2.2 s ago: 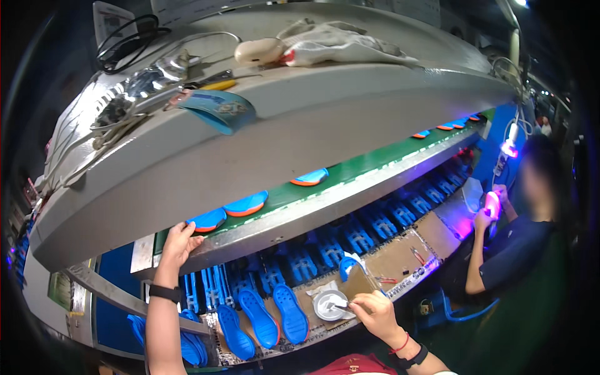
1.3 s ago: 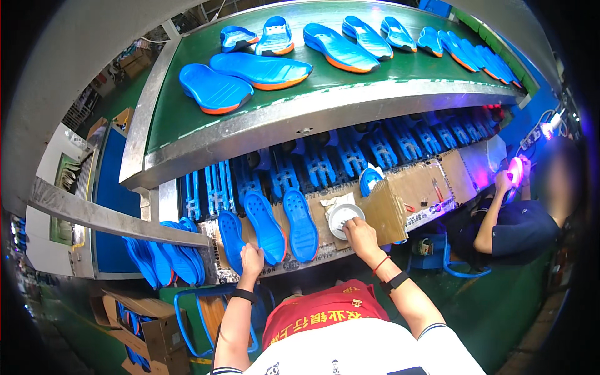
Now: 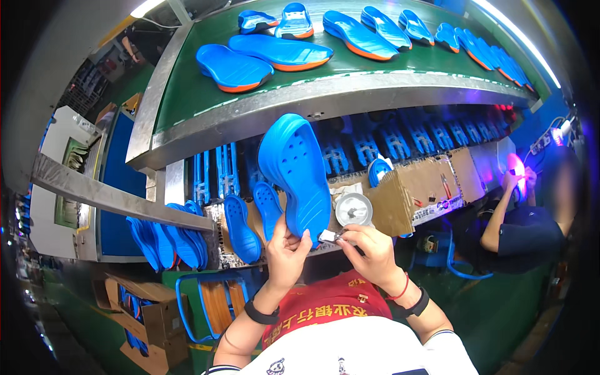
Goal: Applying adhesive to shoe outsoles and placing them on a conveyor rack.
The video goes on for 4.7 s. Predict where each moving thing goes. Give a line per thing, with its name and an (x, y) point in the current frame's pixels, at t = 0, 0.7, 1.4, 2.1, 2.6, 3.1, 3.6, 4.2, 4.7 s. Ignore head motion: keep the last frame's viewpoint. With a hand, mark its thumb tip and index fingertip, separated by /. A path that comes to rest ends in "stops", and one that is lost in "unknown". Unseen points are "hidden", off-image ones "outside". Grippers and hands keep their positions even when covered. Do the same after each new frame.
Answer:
small adhesive brush: (330, 237) (362, 224) (352, 224) (351, 217) (327, 231) (323, 230) (353, 221) (347, 218) (345, 215)
blue and orange outsole: (296, 178) (264, 95) (225, 34) stops
blue and orange outsole: (242, 228) (242, 228) (239, 229) (246, 199) (285, 182) (289, 182) (234, 132) (202, 84) (202, 84)
left hand: (308, 233)/(291, 208) (254, 113)/(248, 99) (247, 252)/(237, 249) (271, 239)/(258, 219) (301, 231)/(285, 215) (302, 231)/(284, 211) (255, 182)/(234, 165) (276, 233)/(267, 222) (272, 243)/(259, 232)
right hand: (342, 243)/(345, 237) (376, 227)/(380, 225) (358, 225)/(360, 223) (355, 220)/(357, 219) (338, 238)/(341, 232) (335, 235)/(337, 229) (365, 224)/(368, 219) (353, 221)/(356, 219) (348, 221)/(351, 219)

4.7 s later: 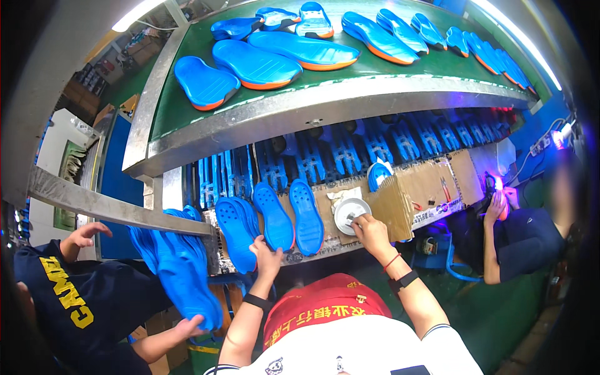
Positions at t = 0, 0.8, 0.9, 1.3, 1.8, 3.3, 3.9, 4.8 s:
small adhesive brush: (352, 219) (343, 241) (332, 247) (324, 251) (335, 237) (328, 246) (318, 251) (293, 257)
blue and orange outsole: (274, 217) (271, 197) (276, 196) (284, 194) (287, 190) (209, 46) stops
blue and orange outsole: hidden (214, 240) (214, 240) (214, 240) (214, 240) (217, 240) (223, 226) (249, 196)
left hand: (276, 248)/(263, 237) (299, 246)/(274, 218) (302, 247)/(276, 217) (302, 248)/(277, 218) (303, 244)/(280, 219) (217, 259)/(198, 249) (232, 268)/(225, 245) (271, 252)/(244, 228)
right hand: (355, 226)/(357, 224) (357, 245)/(359, 241) (347, 252)/(350, 247) (337, 256)/(338, 250) (350, 243)/(353, 237) (338, 250)/(340, 245) (330, 255)/(332, 251) (306, 263)/(308, 256)

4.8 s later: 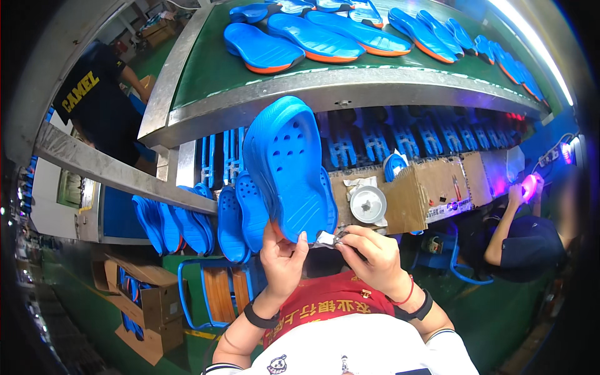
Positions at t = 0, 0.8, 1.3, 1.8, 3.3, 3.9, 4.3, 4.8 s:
small adhesive brush: (328, 240) (369, 219) (364, 207) (363, 207) (333, 222) (360, 217) (349, 226) (341, 228)
blue and orange outsole: (288, 171) (215, 70) (225, 65) stops
blue and orange outsole: (252, 212) (252, 212) (253, 209) (245, 207) (288, 167) (248, 80) (222, 27) (222, 27)
left hand: (303, 235)/(274, 207) (220, 106)/(226, 101) (249, 234)/(237, 225) (244, 241)/(241, 229) (309, 226)/(289, 197) (244, 85)/(242, 78) (254, 236)/(244, 227) (249, 230)/(248, 226)
right hand: (341, 247)/(346, 239) (380, 224)/(385, 219) (366, 215)/(370, 215) (362, 214)/(367, 214) (347, 230)/(350, 224) (371, 222)/(375, 219) (358, 231)/(362, 227) (351, 234)/(354, 229)

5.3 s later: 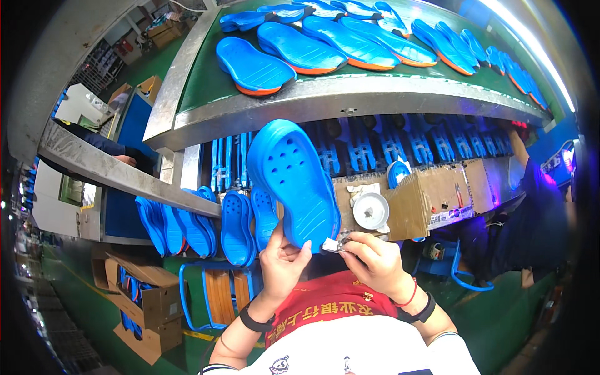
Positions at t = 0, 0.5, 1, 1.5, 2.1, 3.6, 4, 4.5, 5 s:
small adhesive brush: (333, 246) (332, 242) (371, 228) (368, 220) (366, 214) (336, 228) (364, 218) (363, 213) (360, 212)
blue and orange outsole: (294, 185) (296, 178) (278, 126) (250, 76) (226, 34) stops
blue and orange outsole: (237, 229) (237, 229) (237, 229) (237, 229) (236, 225) (315, 169) (277, 143) (214, 79) (214, 79)
left hand: (308, 244)/(287, 214) (311, 237)/(289, 208) (290, 184)/(268, 160) (263, 153)/(258, 141) (225, 247)/(226, 247) (318, 226)/(304, 203) (294, 204)/(270, 178) (250, 176)/(250, 173) (259, 243)/(254, 240)
right hand: (345, 255)/(348, 247) (344, 251)/(348, 243) (385, 233)/(389, 229) (377, 228)/(380, 225) (366, 220)/(369, 219) (348, 235)/(352, 229) (375, 225)/(380, 221) (371, 217)/(374, 215) (359, 220)/(363, 220)

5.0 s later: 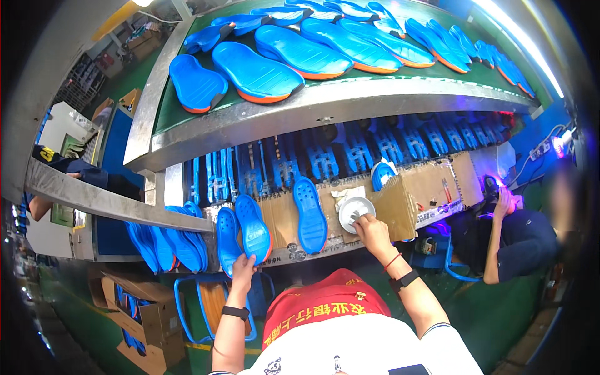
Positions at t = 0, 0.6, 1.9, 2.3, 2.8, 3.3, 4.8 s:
small adhesive brush: (356, 217) (346, 234) (361, 227) (375, 225) (352, 229) (323, 242) (351, 217)
blue and orange outsole: (252, 230) (264, 193) (247, 133) (227, 96) (210, 64) (198, 42) (198, 42)
blue and orange outsole: hidden hidden hidden hidden hidden (188, 244) (252, 222)
left hand: (253, 257)/(248, 254) (292, 246)/(270, 221) (262, 186)/(238, 162) (173, 57)/(179, 51) (219, 147)/(204, 137) (179, 263)/(189, 263) (258, 251)/(241, 245)
right hand: (356, 226)/(359, 225) (358, 239)/(361, 235) (374, 230)/(379, 227) (387, 232)/(392, 230) (363, 233)/(367, 230) (336, 245)/(338, 242) (350, 224)/(354, 223)

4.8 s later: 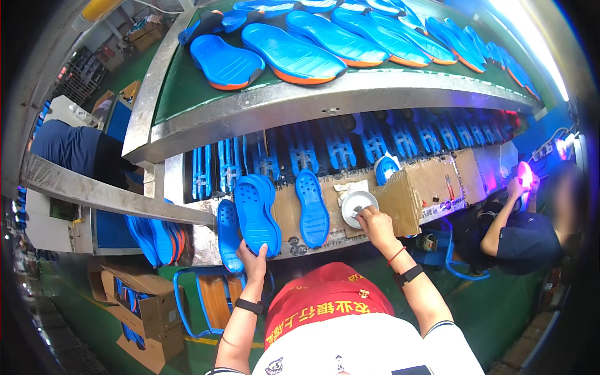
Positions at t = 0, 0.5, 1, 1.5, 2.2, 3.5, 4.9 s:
small adhesive brush: (359, 211) (358, 212) (358, 213) (333, 245) (324, 238) (346, 238) (319, 238)
blue and orange outsole: (229, 236) (229, 236) (229, 236) (229, 236) (229, 236) (227, 229) (269, 189)
blue and orange outsole: (256, 215) (255, 217) (236, 217) (280, 188) (283, 181) (187, 82) (187, 82)
blue and orange outsole: (268, 199) (252, 219) stops
left hand: (263, 245)/(245, 238) (251, 242)/(245, 236) (257, 254)/(244, 233) (302, 243)/(280, 221) (304, 239)/(276, 212) (219, 252)/(222, 248) (282, 241)/(260, 220)
right hand: (359, 218)/(362, 217) (357, 219)/(361, 218) (362, 219)/(365, 218) (348, 250)/(352, 245) (337, 244)/(340, 238) (355, 243)/(359, 238) (333, 244)/(335, 238)

